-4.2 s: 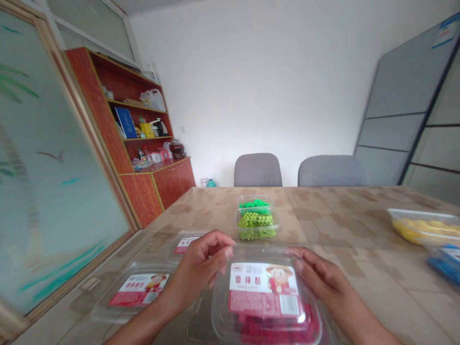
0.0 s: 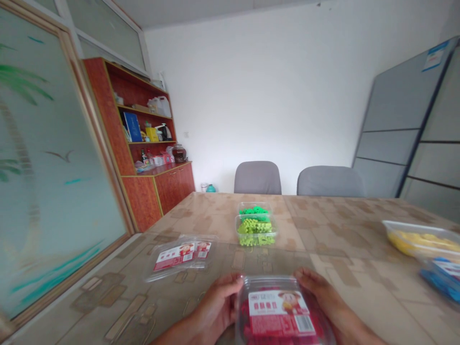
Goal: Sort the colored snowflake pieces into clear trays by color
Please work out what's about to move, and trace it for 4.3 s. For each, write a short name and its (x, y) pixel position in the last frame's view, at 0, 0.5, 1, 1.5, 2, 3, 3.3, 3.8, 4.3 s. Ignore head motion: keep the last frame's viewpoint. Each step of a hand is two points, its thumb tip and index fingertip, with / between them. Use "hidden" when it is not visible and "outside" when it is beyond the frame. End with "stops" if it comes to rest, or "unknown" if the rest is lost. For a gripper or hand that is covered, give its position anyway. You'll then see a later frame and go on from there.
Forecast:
clear tray of red pieces: (282, 324) (282, 325) (281, 325) (285, 329) (286, 327) (286, 325) (286, 326) (280, 320) (272, 320)
clear lid with yellow-clad cartoon label: (280, 312) (281, 315) (279, 312) (280, 312) (281, 310) (280, 309) (279, 308) (275, 305) (269, 307)
left hand: (247, 281)/(242, 286) (246, 279)/(240, 288) (254, 289)/(260, 272) outside/(277, 293) outside/(278, 294) outside/(277, 294) outside/(274, 291) (257, 308)/(257, 263) (260, 329)/(264, 284)
right hand: (291, 272)/(301, 286) (290, 269)/(297, 286) (293, 266)/(290, 266) (294, 279)/(289, 280) (300, 283)/(290, 277) (314, 335)/(288, 295) (310, 329)/(286, 293) (311, 307)/(301, 274) outside/(272, 289)

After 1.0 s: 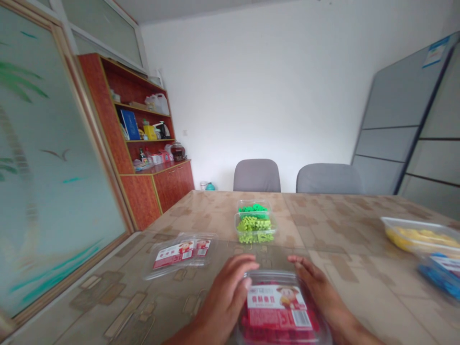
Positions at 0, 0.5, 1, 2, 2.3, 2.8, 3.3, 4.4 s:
clear tray of red pieces: (280, 319) (284, 323) (285, 321) (286, 320) (286, 320) (279, 315) (271, 315) (270, 289)
clear lid with yellow-clad cartoon label: (278, 307) (280, 306) (280, 305) (279, 304) (278, 303) (275, 300) (268, 302) (267, 277)
left hand: (254, 284)/(259, 268) outside/(277, 289) outside/(278, 289) outside/(277, 289) outside/(273, 286) (257, 303)/(256, 259) (259, 323)/(263, 280) (255, 311)/(269, 297)
right hand: (292, 262)/(289, 262) (293, 275)/(288, 276) (299, 278)/(289, 272) (313, 328)/(287, 290) (309, 323)/(286, 288) (310, 302)/(300, 269) outside/(271, 285) (299, 311)/(293, 308)

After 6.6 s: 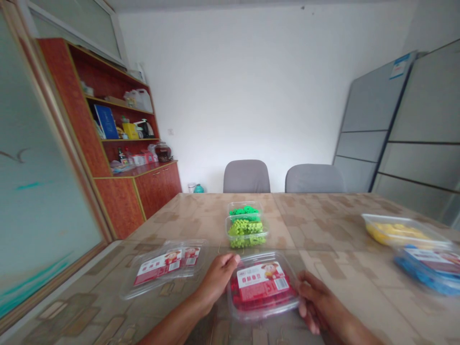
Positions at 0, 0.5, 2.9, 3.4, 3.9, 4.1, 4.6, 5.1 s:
clear tray of red pieces: (262, 294) (272, 299) (444, 272) hidden hidden hidden hidden hidden
clear lid with yellow-clad cartoon label: (262, 282) (272, 287) (447, 260) hidden hidden hidden hidden hidden
clear tray of lime green pieces: (247, 233) (247, 233) (247, 233) (247, 233) (247, 233) (247, 233) (257, 265) (265, 313)
left hand: (241, 256)/(241, 271) (247, 258)/(248, 253) unknown
right hand: (292, 277)/(298, 287) (298, 282)/(299, 285) (414, 273)/(398, 258) unknown

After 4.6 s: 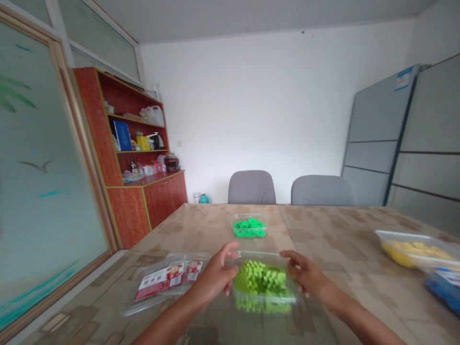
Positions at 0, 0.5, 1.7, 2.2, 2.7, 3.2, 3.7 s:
clear lid with red-clad cartoon label: (159, 282) (159, 282) (159, 282) (159, 282) (160, 279) (195, 276) (272, 340)
clear tray of lime green pieces: (262, 284) (269, 340) outside outside (250, 343) outside outside
left hand: (235, 271)/(238, 248) (245, 332)/(252, 316) (239, 323)/(251, 322) (225, 297)/(236, 294) (158, 311)/(178, 260) (193, 322)/(210, 253) outside/(276, 318)
right hand: (284, 266)/(278, 255) (290, 324)/(289, 334) outside (281, 338)/(268, 336) (281, 331)/(261, 312) (296, 285)/(286, 279) (289, 296)/(286, 296)

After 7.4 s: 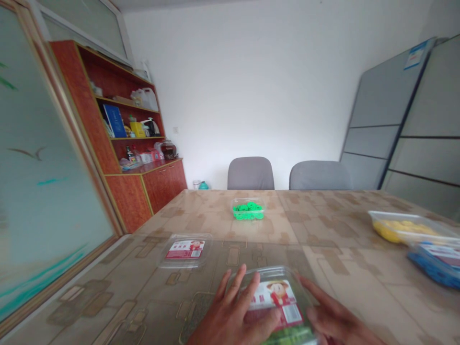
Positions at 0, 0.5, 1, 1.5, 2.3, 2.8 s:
clear lid with red-clad cartoon label: (270, 307) (268, 308) (270, 303) (262, 299) (359, 231) (367, 232)
clear tray of lime green pieces: (277, 324) (276, 326) (274, 318) (262, 310) (357, 243) (364, 245)
left hand: (260, 328)/(279, 313) (266, 329)/(281, 321) (255, 328)/(261, 304) (227, 295)/(242, 277) (237, 300)/(250, 294) (234, 233)/(236, 225)
right hand: (308, 305)/(293, 279) (305, 310)/(286, 283) (308, 298)/(296, 270) (268, 316)/(250, 297) (374, 249)/(355, 236) (343, 247)/(334, 237)

